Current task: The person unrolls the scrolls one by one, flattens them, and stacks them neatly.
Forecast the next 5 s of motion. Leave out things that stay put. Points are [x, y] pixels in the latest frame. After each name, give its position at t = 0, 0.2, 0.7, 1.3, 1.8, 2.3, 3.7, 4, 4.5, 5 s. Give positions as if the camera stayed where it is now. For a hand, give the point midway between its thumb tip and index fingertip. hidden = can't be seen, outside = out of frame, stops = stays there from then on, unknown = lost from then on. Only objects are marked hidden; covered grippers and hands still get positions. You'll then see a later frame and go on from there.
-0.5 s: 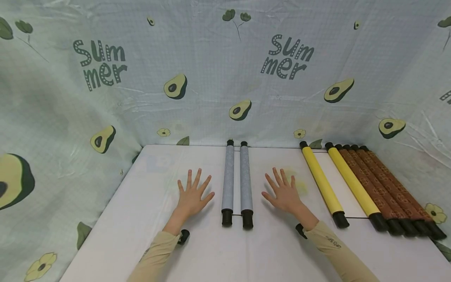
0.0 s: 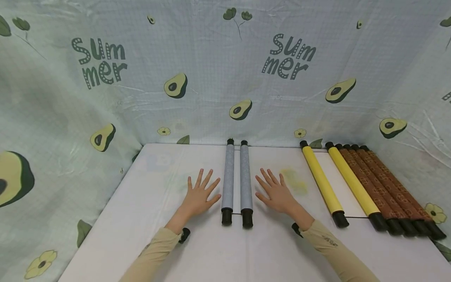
left hand: [217, 187] [220, 188] [227, 195] [229, 199] [229, 203] [227, 204] [215, 206] [213, 205] [210, 208] [204, 210]
right hand: [253, 185] [250, 186] [242, 192] [241, 196] [239, 200] [243, 201] [253, 204] [257, 204] [258, 206] [264, 207]

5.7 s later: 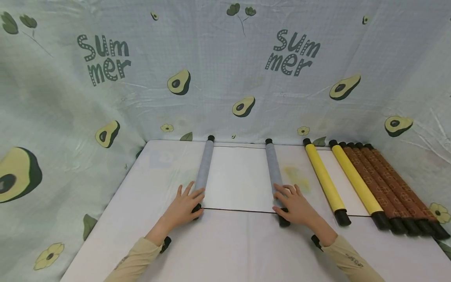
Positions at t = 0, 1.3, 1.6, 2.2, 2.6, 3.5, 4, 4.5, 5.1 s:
left hand: [201, 203] [185, 206] [183, 208] [176, 209] [169, 207] [164, 209] stops
right hand: [271, 204] [286, 206] [288, 207] [291, 210] [296, 210] [305, 212] [309, 215] stops

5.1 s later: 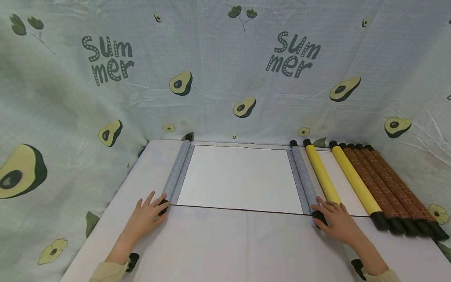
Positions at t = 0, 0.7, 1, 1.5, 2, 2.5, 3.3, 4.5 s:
yellow scroll with black ends: [338, 179] [338, 179] [341, 180] [345, 180] [348, 180] [348, 180] [345, 181] [341, 182]
left hand: [165, 208] [176, 206] [181, 207] [185, 208] stops
right hand: [309, 213] [314, 205] [319, 204] [337, 203] [351, 200] [355, 203] [347, 204] [344, 203]

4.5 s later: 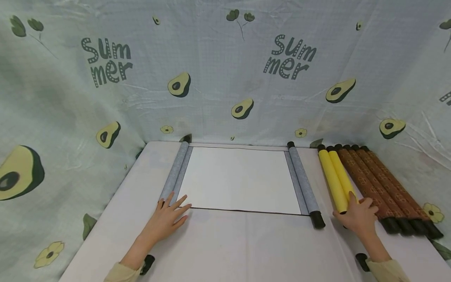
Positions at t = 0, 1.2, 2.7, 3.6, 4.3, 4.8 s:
yellow scroll with black ends: [338, 182] [294, 176] [248, 189] stops
right hand: [341, 203] [303, 198] [262, 213] [261, 210] [261, 187] [262, 181]

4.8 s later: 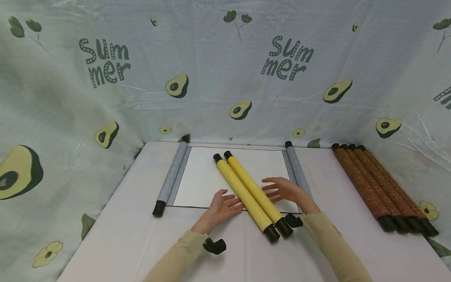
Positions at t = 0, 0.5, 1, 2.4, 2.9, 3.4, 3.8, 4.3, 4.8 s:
left hand: [229, 194] [229, 191] [227, 190] [232, 180] [240, 188] [240, 188] [238, 188] [234, 186] [230, 180]
right hand: [261, 181] [260, 180] [257, 184] [251, 186] [249, 183] [245, 186] [247, 186] [251, 182] [258, 180]

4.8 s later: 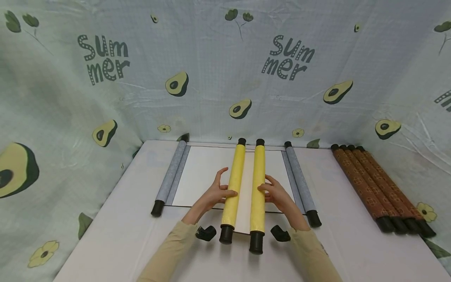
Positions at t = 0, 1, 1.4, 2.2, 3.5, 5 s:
left hand: [229, 180] [235, 186] [235, 188] [233, 190] [231, 193] [227, 192]
right hand: [257, 180] [252, 185] [254, 186] [259, 186] [260, 186] [267, 191]

